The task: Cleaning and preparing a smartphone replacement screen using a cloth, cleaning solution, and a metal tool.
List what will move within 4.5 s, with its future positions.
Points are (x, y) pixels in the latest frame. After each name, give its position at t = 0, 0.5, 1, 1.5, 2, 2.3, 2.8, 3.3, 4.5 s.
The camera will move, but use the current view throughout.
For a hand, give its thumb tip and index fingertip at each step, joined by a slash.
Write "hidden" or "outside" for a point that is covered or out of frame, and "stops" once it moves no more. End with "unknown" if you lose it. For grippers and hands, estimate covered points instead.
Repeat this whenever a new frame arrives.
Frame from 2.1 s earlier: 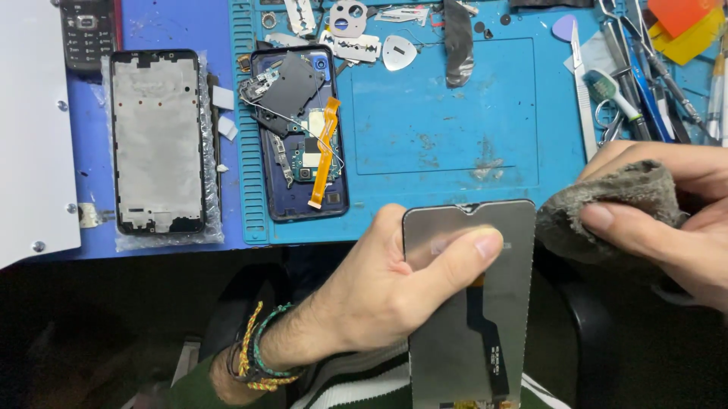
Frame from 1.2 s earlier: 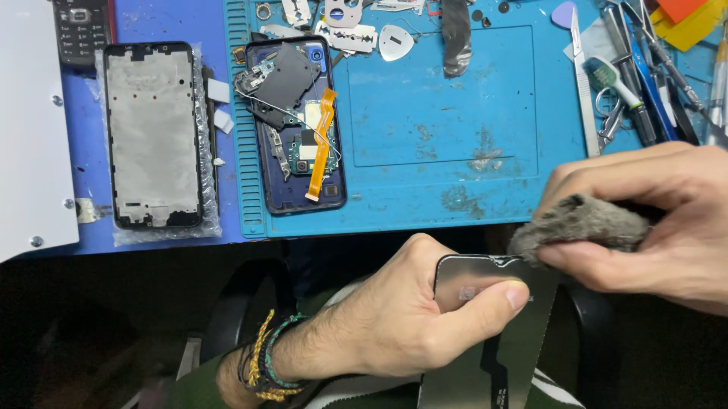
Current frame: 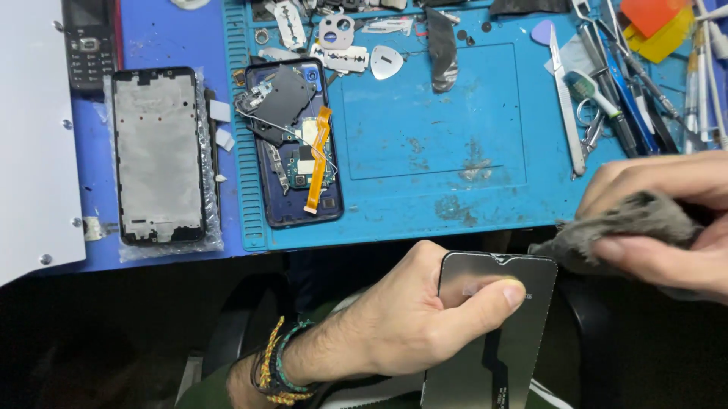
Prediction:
smartphone replacement screen: (489, 347) (498, 287) (475, 118) (401, 99) (406, 99) (396, 96) (408, 69) (440, 92) (441, 111)
grey cleaning cloth: (620, 233) (574, 206) (574, 196) (554, 174) (541, 171) (537, 172) (520, 197) (532, 170) (534, 172)
left hand: (505, 298)/(455, 335) (494, 298)/(454, 310) (447, 182)/(475, 148) (417, 61)/(404, 19) (428, 65)/(412, 21) (434, 73)/(403, 28) (454, 74)/(447, 68) (488, 109)/(483, 108) (487, 121)/(488, 104)
right hand: (604, 257)/(593, 252) (534, 231)/(545, 221) (583, 147)/(609, 135) (575, 136)/(575, 124) (560, 125)/(558, 110) (536, 142)/(532, 122) (501, 190)/(504, 187) (510, 149)/(515, 153) (508, 153)/(517, 158)

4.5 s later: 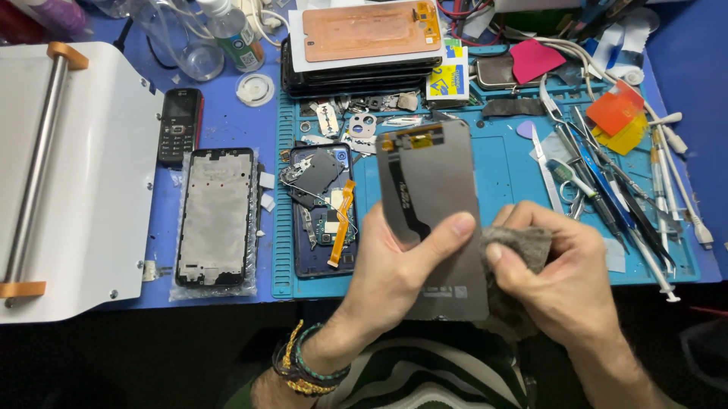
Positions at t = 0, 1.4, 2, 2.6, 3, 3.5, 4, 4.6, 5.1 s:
smartphone replacement screen: (435, 222) (417, 218) (454, 244) (450, 282) (444, 271) (460, 290) (442, 273) (447, 286) (438, 277)
grey cleaning cloth: (514, 267) (518, 255) (534, 235) (526, 229) (518, 236) (537, 221) (518, 240) (528, 228) (521, 249)
left hand: (467, 230)/(469, 218) (446, 215)/(445, 205) (478, 257)/(462, 210) (467, 231)/(462, 223) (456, 220)/(453, 213) (471, 235)/(468, 226) (456, 225)/(450, 222) (447, 223)/(455, 214) (447, 224)/(449, 216)
right hand: (492, 251)/(500, 255) (517, 227)/(510, 224) (519, 203)/(517, 203) (504, 211)/(511, 215) (495, 225)/(506, 233) (511, 214)/(522, 220) (495, 231)/(500, 232) (529, 193)/(531, 198) (500, 244)/(508, 245)

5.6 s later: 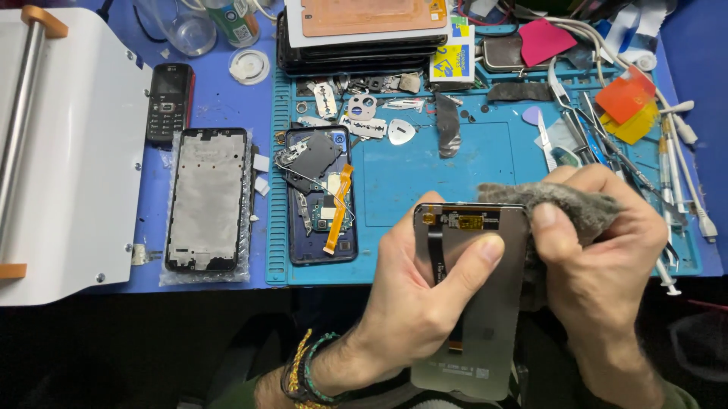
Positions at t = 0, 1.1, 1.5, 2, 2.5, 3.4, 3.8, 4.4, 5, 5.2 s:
smartphone replacement screen: (469, 299) (463, 376) (458, 388) (467, 393) (463, 395) (469, 403) (467, 392) (450, 353) (455, 353) (456, 354)
grey cleaning cloth: (552, 222) (559, 300) (551, 306) (520, 296) (524, 302) (477, 296) (527, 297) (584, 298) (576, 302) (577, 303)
left hand: (489, 247)/(476, 242) (475, 349)/(485, 342) (469, 346)/(452, 369) (480, 361)/(453, 381) (476, 362)/(438, 390) (480, 369)/(440, 393) (474, 362)/(428, 391) (450, 299)/(435, 327) (453, 298)/(442, 328) (455, 300)/(442, 330)
right hand: (536, 219)/(553, 227) (541, 324)/(545, 322) (537, 329)/(536, 332) (508, 327)/(508, 327) (506, 327)/(507, 332) (472, 327)/(472, 329) unknown

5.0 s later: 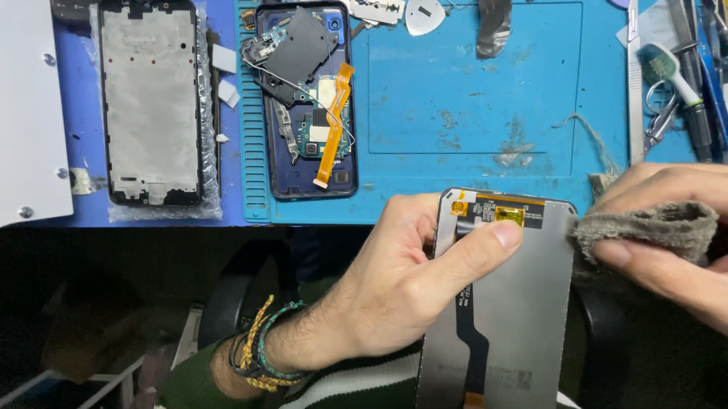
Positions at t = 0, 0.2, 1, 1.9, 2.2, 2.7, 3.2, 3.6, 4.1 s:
smartphone replacement screen: (498, 315) (501, 316) (506, 327) (470, 327) (478, 321) (438, 104) (434, 97) (438, 92) (453, 97)
grey cleaning cloth: (645, 233) (645, 234) (656, 252) (598, 224) (622, 211) (629, 199) (592, 209) (620, 218) (593, 238)
left hand: (504, 239)/(481, 277) (507, 241)/(480, 280) (519, 272)/(496, 295) (535, 319)/(495, 312) (537, 327)/(525, 283) (514, 114)/(519, 37) (491, 88)/(481, 65) (519, 108)/(509, 106) (542, 157)/(529, 139)
right hand: (606, 259)/(596, 232) (606, 264)/(597, 233) (616, 279)/(616, 249) (579, 248)/(556, 240) (584, 231)/(569, 223) (610, 174)/(624, 166) (601, 186)/(606, 172) (589, 214)/(593, 193) (573, 235)/(565, 215)

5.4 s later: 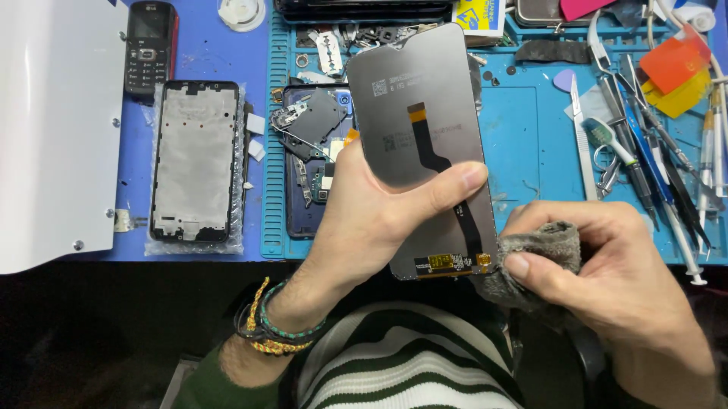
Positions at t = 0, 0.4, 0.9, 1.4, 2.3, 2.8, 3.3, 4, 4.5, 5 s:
smartphone replacement screen: (423, 153) (425, 154) (422, 158) (430, 171) (479, 236) (471, 227) (474, 232) (464, 221) (481, 243) (479, 244)
grey cleaning cloth: (535, 261) (548, 241) (546, 238) (545, 239) (570, 220) (580, 212) (560, 214) (526, 215) (601, 189) (574, 219)
left hand: (470, 178)/(460, 161) (475, 175)/(464, 153) (471, 180)/(462, 157) (487, 203)/(484, 179) (519, 274)/(519, 244) (504, 247)/(499, 210) (493, 246)/(495, 205) (481, 235)/(487, 209) (495, 261)/(497, 228) (491, 254)/(491, 226)
right hand: (512, 270)/(510, 262) (516, 234)/(518, 226) (517, 229)/(520, 218) (517, 223)/(521, 220) (553, 187)/(558, 179) (606, 172)/(605, 173) (527, 199)/(536, 180) (527, 233)/(521, 211) (635, 144)/(624, 109) (566, 191)/(595, 149)

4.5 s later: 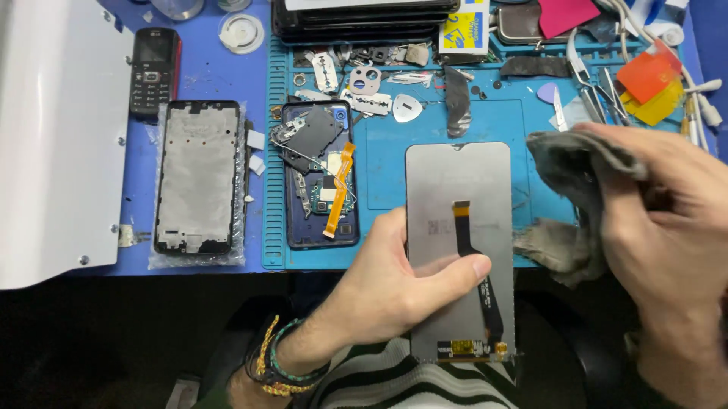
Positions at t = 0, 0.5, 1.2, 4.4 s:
smartphone replacement screen: (461, 252) (461, 254) (470, 257) (444, 271)
grey cleaning cloth: (574, 199) (551, 228) (511, 206) (420, 312)
left hand: (478, 270)/(479, 238) (475, 263)/(475, 237) (483, 270)/(487, 236) (423, 343)/(423, 317)
right hand: (600, 157)/(587, 125) (542, 202)/(564, 162) (516, 208)/(499, 195) (449, 297)/(436, 268)

